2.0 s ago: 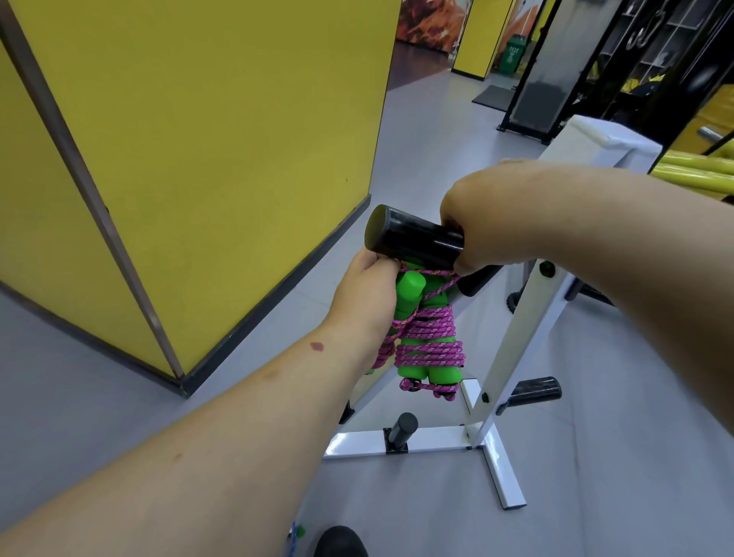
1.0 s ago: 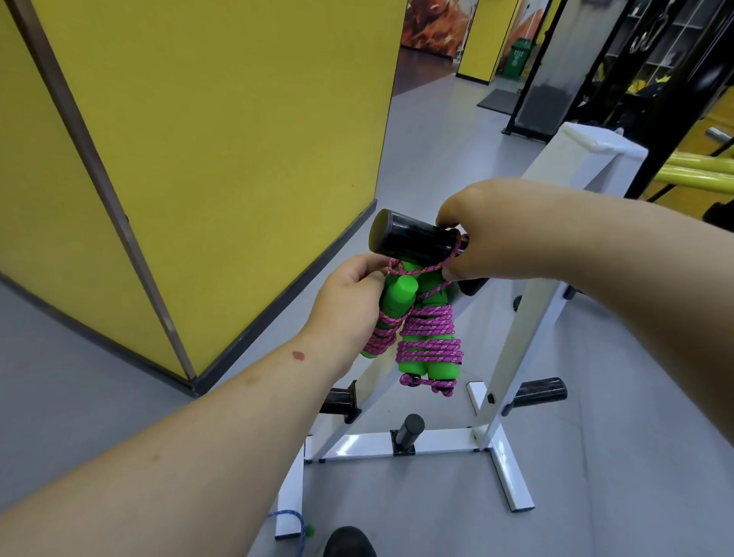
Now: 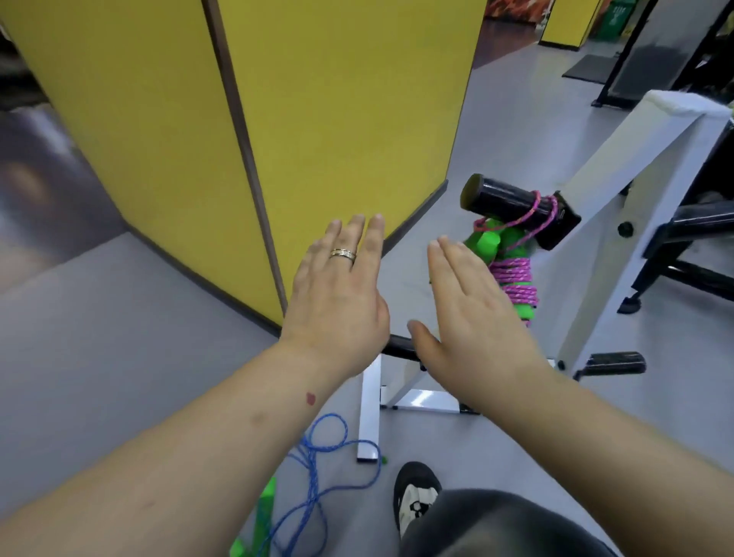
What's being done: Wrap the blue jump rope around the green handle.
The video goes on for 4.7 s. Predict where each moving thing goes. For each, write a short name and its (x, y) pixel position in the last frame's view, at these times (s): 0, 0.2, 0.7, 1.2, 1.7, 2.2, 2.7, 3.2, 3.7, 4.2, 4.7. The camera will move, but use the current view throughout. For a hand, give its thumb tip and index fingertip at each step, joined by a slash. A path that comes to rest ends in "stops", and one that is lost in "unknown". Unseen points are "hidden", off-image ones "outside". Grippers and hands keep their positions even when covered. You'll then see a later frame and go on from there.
blue jump rope with green handles: (300, 488) (300, 488) (300, 488) (300, 488) (167, 495) (54, 516) (105, 413) (90, 414) (162, 382) (129, 393) (122, 384)
left hand: (369, 291)/(370, 216) (283, 351)/(276, 278) (162, 510)/(152, 447) (187, 547)/(186, 488) (197, 540)/(200, 476) (194, 480)/(171, 417) (138, 317)/(156, 336) (151, 277)/(149, 301) (175, 295)/(191, 283) (164, 350)/(179, 302) (136, 328)/(144, 285)
right hand: (416, 324)/(441, 249) (333, 355)/(346, 282) (262, 461)/(253, 406) (259, 529)/(238, 474) (255, 545)/(244, 506) (196, 466)/(176, 473) (94, 246)/(76, 224) (151, 402)/(147, 399) (159, 301)/(137, 312) (157, 256)/(143, 275) (162, 275)/(129, 277)

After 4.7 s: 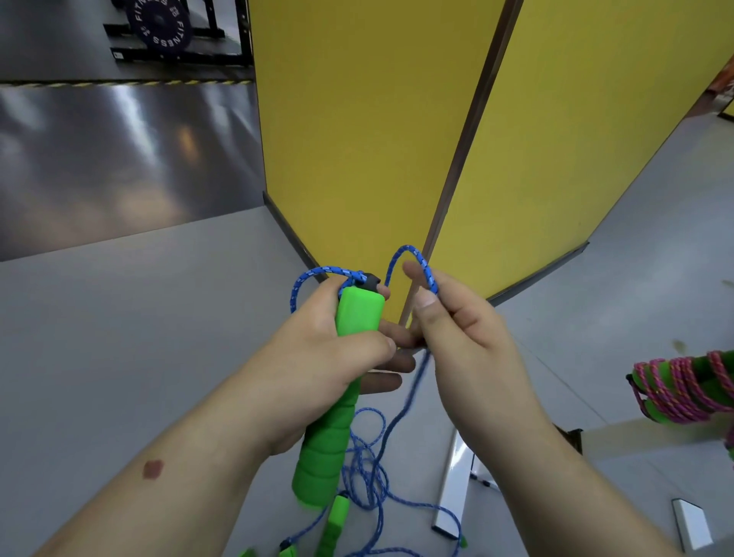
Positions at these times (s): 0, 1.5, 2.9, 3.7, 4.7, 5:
blue jump rope with green handles: (341, 396) (311, 392) (333, 403) (324, 399) (345, 447) (333, 405)
left hand: (391, 349)/(394, 297) (359, 289)/(363, 288) (370, 309)/(358, 277) (362, 303)/(343, 267) (401, 361)/(401, 297) (374, 311)/(357, 260)
right hand: (420, 294)/(397, 288) (414, 350)/(378, 351) (385, 352)/(353, 374) (382, 368)/(358, 381) (408, 329)/(394, 323) (390, 349)/(358, 369)

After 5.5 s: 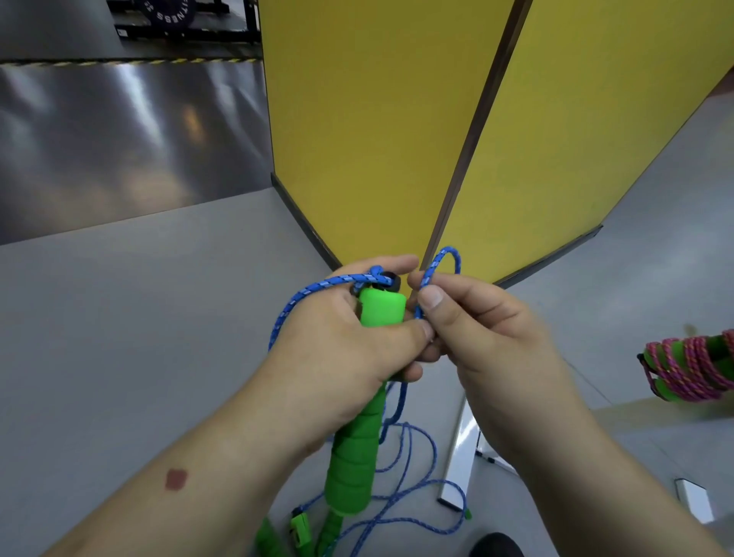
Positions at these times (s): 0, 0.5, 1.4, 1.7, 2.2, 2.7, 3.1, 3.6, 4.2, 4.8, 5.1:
blue jump rope with green handles: (368, 408) (363, 407) (364, 407) (344, 364) (366, 392) (362, 405) (346, 365) (366, 405) (363, 408) (337, 367) (361, 404)
left hand: (428, 324)/(423, 261) (418, 319)/(411, 260) (427, 332)/(421, 259) (384, 276)/(365, 224) (417, 307)/(406, 245) (417, 318)/(400, 246) (380, 282)/(360, 220) (417, 318)/(409, 254) (424, 329)/(409, 251) (380, 280)/(360, 217) (422, 324)/(403, 245)
right hand: (423, 292)/(408, 289) (423, 293)/(406, 289) (431, 295)/(414, 286) (397, 334)/(375, 342) (416, 296)/(396, 292) (419, 310)/(398, 299) (399, 330)/(372, 340) (420, 295)/(403, 285) (435, 301)/(407, 288) (381, 343)/(372, 345) (428, 304)/(406, 301)

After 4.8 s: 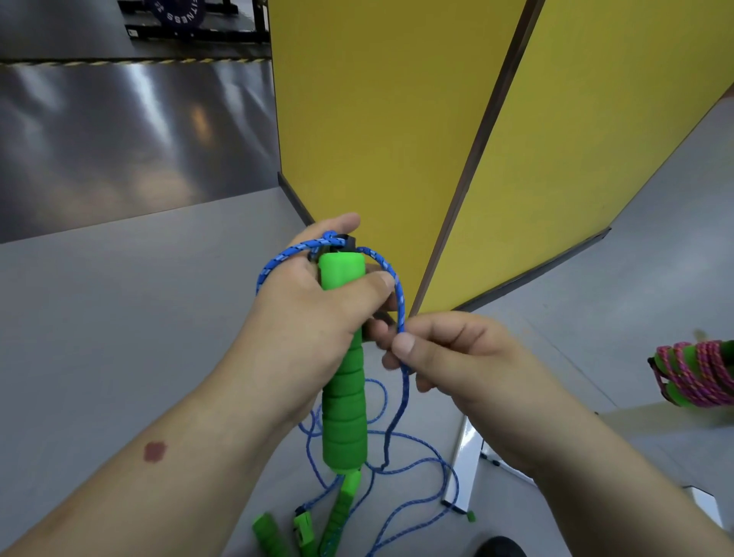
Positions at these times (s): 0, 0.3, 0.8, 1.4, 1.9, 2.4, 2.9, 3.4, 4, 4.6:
blue jump rope with green handles: (346, 365) (370, 403) (338, 357) (346, 363) (374, 406) (364, 402) (353, 365) (368, 384) (369, 403) (366, 414)
left hand: (389, 279)/(370, 215) (432, 324)/(414, 244) (382, 267)/(355, 204) (388, 273)/(364, 215) (433, 328)/(425, 255) (414, 322)/(410, 251) (392, 276)/(368, 221) (421, 297)/(412, 236) (430, 319)/(427, 252) (431, 335)/(434, 273)
right hand: (391, 342)/(381, 344) (438, 303)/(417, 300) (406, 333)/(380, 338) (400, 342)/(372, 354) (430, 295)/(401, 296) (431, 299)/(410, 299) (407, 341)/(385, 349) (431, 303)/(395, 315) (431, 299)/(414, 296) (429, 297)/(407, 287)

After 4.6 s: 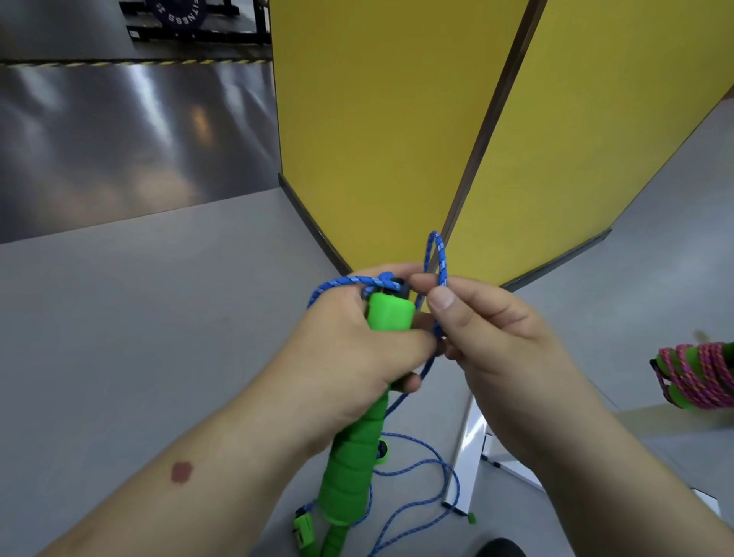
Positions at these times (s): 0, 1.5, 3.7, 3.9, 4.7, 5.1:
blue jump rope with green handles: (368, 416) (369, 380) (412, 392) (414, 382) (411, 391) (415, 362)
left hand: (433, 337)/(437, 274) (416, 288)/(400, 230) unknown
right hand: (432, 298)/(409, 288) (423, 312)/(390, 325) (430, 285)/(416, 325) (448, 298)/(444, 318) (406, 306)/(390, 330) (428, 290)/(417, 325)

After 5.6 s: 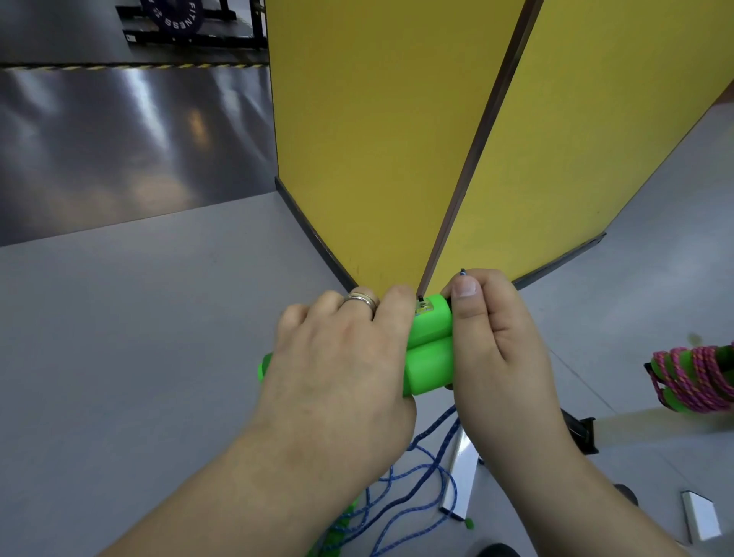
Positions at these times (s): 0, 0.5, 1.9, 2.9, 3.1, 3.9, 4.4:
blue jump rope with green handles: (413, 350) (403, 344) (382, 427) (356, 362) (337, 339) (321, 311) (351, 348)
left hand: (385, 388)/(403, 317) (362, 377)/(376, 336) (333, 414)/(362, 391) (312, 380)/(324, 354) (301, 366)/(303, 340) (295, 340)/(288, 320) (308, 370)/(317, 343)
right hand: (462, 278)/(443, 316) (477, 274)/(454, 308) (426, 315)/(398, 314) (381, 352)/(364, 353) (392, 364)/(371, 362) (384, 338)/(355, 343) (374, 390)/(365, 401)

